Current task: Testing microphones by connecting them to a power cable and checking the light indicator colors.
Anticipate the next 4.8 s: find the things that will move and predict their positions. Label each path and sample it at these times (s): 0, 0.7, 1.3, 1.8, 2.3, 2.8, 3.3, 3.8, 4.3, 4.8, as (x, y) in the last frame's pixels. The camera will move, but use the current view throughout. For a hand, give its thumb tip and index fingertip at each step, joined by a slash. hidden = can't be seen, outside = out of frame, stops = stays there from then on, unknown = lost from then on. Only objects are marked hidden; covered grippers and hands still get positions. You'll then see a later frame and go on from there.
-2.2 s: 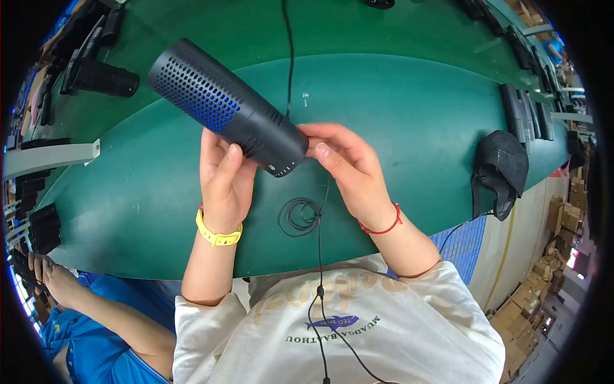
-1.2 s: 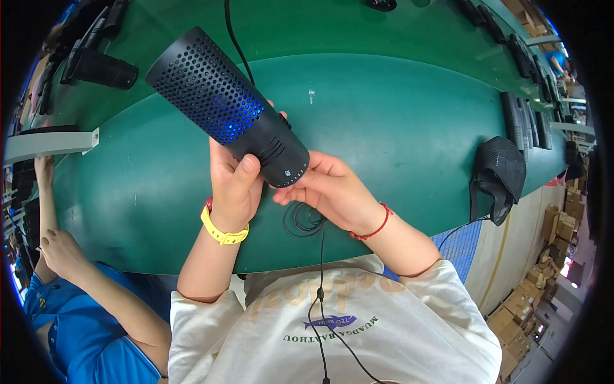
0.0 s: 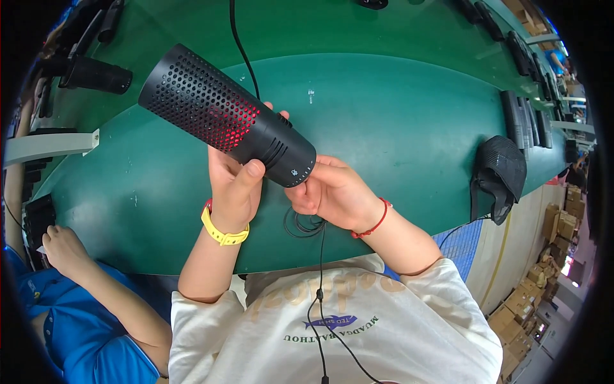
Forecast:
black cylindrical microphone: (227, 115) (230, 116) (238, 124) (209, 135) (217, 152) (221, 163) (222, 160) (173, 168) (183, 90) (136, 49)
black power cable: (240, 48) (240, 48) (240, 48) (240, 48) (334, 91) (344, 90) (341, 75) (516, 93) (330, 18) outside
thin black earphone cable with jack plug: (305, 222) (305, 222) (305, 222) (314, 217) (326, 238) (321, 247) (317, 236) (398, 204) (401, 228) (398, 235)
left hand: (263, 163)/(237, 100) (269, 163)/(243, 102) (286, 177)/(253, 107) (190, 152)/(225, 98) (193, 187)/(248, 116) (188, 192)/(248, 142) (198, 197)/(257, 146) (156, 199)/(200, 182) (205, 89)/(192, 69) (161, 40)/(141, 44)
right hand: (303, 167)/(294, 169) (305, 161)/(296, 158) (310, 162)/(306, 170) (326, 162)/(322, 169) (285, 193)/(291, 202) (287, 220)/(307, 224) (277, 208)/(291, 212) (458, 144)/(434, 165) (365, 125)/(343, 132) (361, 124)/(354, 124)

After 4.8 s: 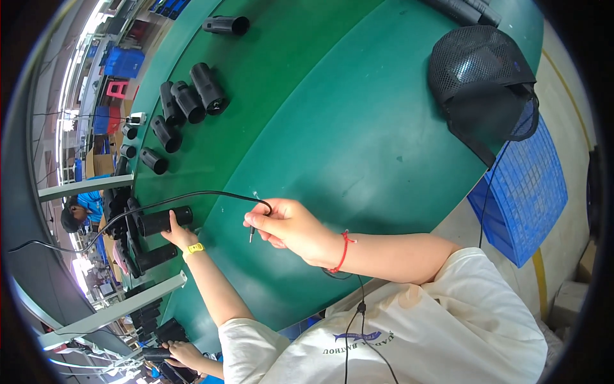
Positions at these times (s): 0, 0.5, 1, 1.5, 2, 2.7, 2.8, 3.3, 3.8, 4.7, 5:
black cylindrical microphone: (165, 221) (162, 233) stops
black cylindrical microphone: (208, 88) (208, 88) (204, 101) (211, 240) (218, 254) (219, 256) (219, 256) (208, 273) (205, 285) (206, 276) (209, 273)
black power cable: (153, 204) (147, 208) (141, 239) (182, 182) (253, 183) (261, 190) (261, 192) (192, 235) (199, 238) (251, 219) (263, 202)
thin black earphone cable with jack plug: (338, 272) (370, 283) (373, 282) (317, 277) (302, 289) (301, 287) (300, 287) (305, 288) (303, 294) (283, 271) (283, 271)
left hand: (171, 212)/(165, 217) (212, 113)/(196, 108) (189, 123)/(205, 110) (213, 265)/(221, 231) (220, 270)/(229, 233) (222, 276)/(229, 232) (222, 274)/(230, 231) (227, 295)/(220, 246) (232, 310)/(214, 261) (228, 302)/(216, 250) (229, 297)/(219, 246)
right hand: (252, 221)/(250, 224) (248, 236)/(244, 233) (249, 234)/(242, 228) (254, 247)/(248, 246) (263, 254)/(256, 252) (262, 261)/(255, 254) (263, 265)/(256, 258) (262, 271)/(249, 251) (264, 279)/(248, 262) (265, 269)/(254, 268) (269, 263)/(259, 263)

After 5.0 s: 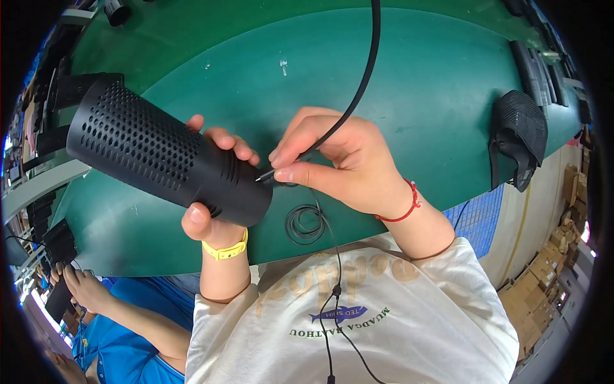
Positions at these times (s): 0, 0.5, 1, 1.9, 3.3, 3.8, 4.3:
black cylindrical microphone: (171, 156) (178, 163) (186, 149) (212, 181) (186, 135) (183, 141) (184, 154)
black power cable: (368, 77) (363, 72) (139, 42) stops
left hand: (187, 218)/(192, 114) (216, 215)/(205, 123) (203, 174)/(182, 116) (270, 179)/(199, 129) (193, 162)/(178, 111) (187, 171)/(175, 114) (188, 179)/(176, 114)
right hand: (287, 173)/(282, 167) (288, 173)/(288, 169) (306, 111)/(302, 88) (294, 124)/(273, 121) (280, 155)/(266, 148) (273, 165)/(276, 163) (278, 158)/(278, 159)

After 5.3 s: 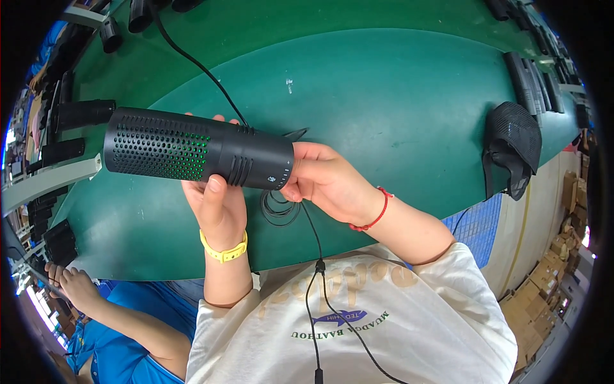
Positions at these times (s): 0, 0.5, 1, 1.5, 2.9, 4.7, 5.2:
black cylindrical microphone: (199, 150) (194, 149) (186, 150) (196, 146) hidden hidden (183, 148)
left hand: (218, 174)/(189, 120) (194, 175)/(193, 126) (190, 176)/(187, 137) (215, 180)/(200, 136) unknown
right hand: (284, 167)/(273, 169) (281, 179)/(277, 180) (289, 174)/(281, 150) (268, 207)/(257, 155) unknown

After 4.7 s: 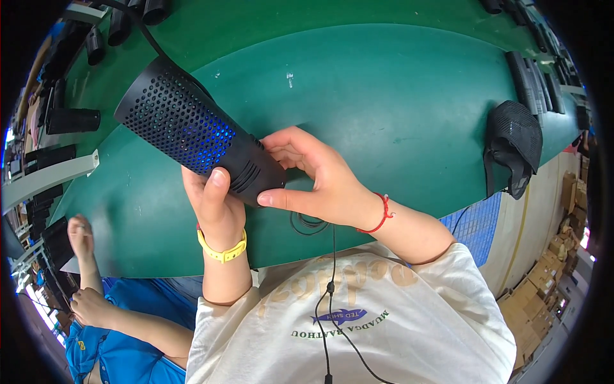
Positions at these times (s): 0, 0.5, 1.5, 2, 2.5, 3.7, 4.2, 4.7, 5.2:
black cylindrical microphone: hidden (178, 143) (220, 129) (227, 127) (204, 137) (208, 136) (209, 139) (184, 149) (201, 178)
black power cable: (153, 43) (153, 43) (153, 43) (153, 43) (153, 43) (153, 43) (153, 43) (153, 43) (233, 9)
thin black earphone cable with jack plug: (309, 222) (309, 222) (309, 222) (309, 222) (309, 222) (309, 222) (309, 222) (317, 211) (353, 256)

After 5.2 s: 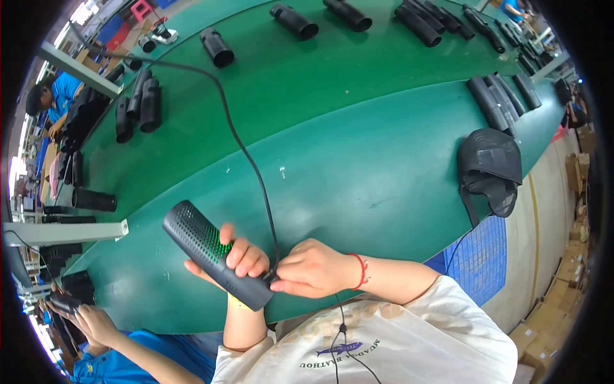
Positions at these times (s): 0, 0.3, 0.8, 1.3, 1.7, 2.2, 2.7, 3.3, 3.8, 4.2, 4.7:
black cylindrical microphone: (219, 255) (196, 270) (241, 271) (237, 287) (243, 305) (151, 259) (166, 135) (158, 136) stops
black cylindrical microphone: (217, 47) (217, 47) (217, 47) (217, 47) (217, 47) (217, 47) (217, 47) (217, 47) (201, 54) (198, 56) (226, 238)
black power cable: (227, 115) (215, 93) (155, 168) (157, 138) (175, 121) (311, 20) (247, 46) (214, 53) (224, 51) (282, 22) (208, 151)
thin black earphone cable with jack plug: (340, 305) (312, 272) (310, 303) (367, 315) (386, 316) (384, 246) (348, 231) (370, 252) (359, 246) (366, 217) (347, 244)
left hand: (188, 260)/(219, 238) (175, 276)/(199, 255) (199, 282)/(231, 253) (189, 301)/(225, 272) (206, 334)/(239, 294) (127, 270)/(133, 227) (166, 127)/(159, 128) (169, 131)/(138, 141) (220, 72)/(197, 66) (210, 71)/(195, 62) (193, 234)/(151, 223)
right hand: (278, 280)/(295, 279) (319, 248)/(328, 253) (271, 252)/(270, 260) (278, 279)/(283, 296) (300, 281)/(306, 297) (381, 203)/(372, 193) (383, 196)/(370, 202) (366, 166)/(344, 168) (366, 172)/(337, 168) (413, 182)/(405, 148) (337, 221)/(330, 200)

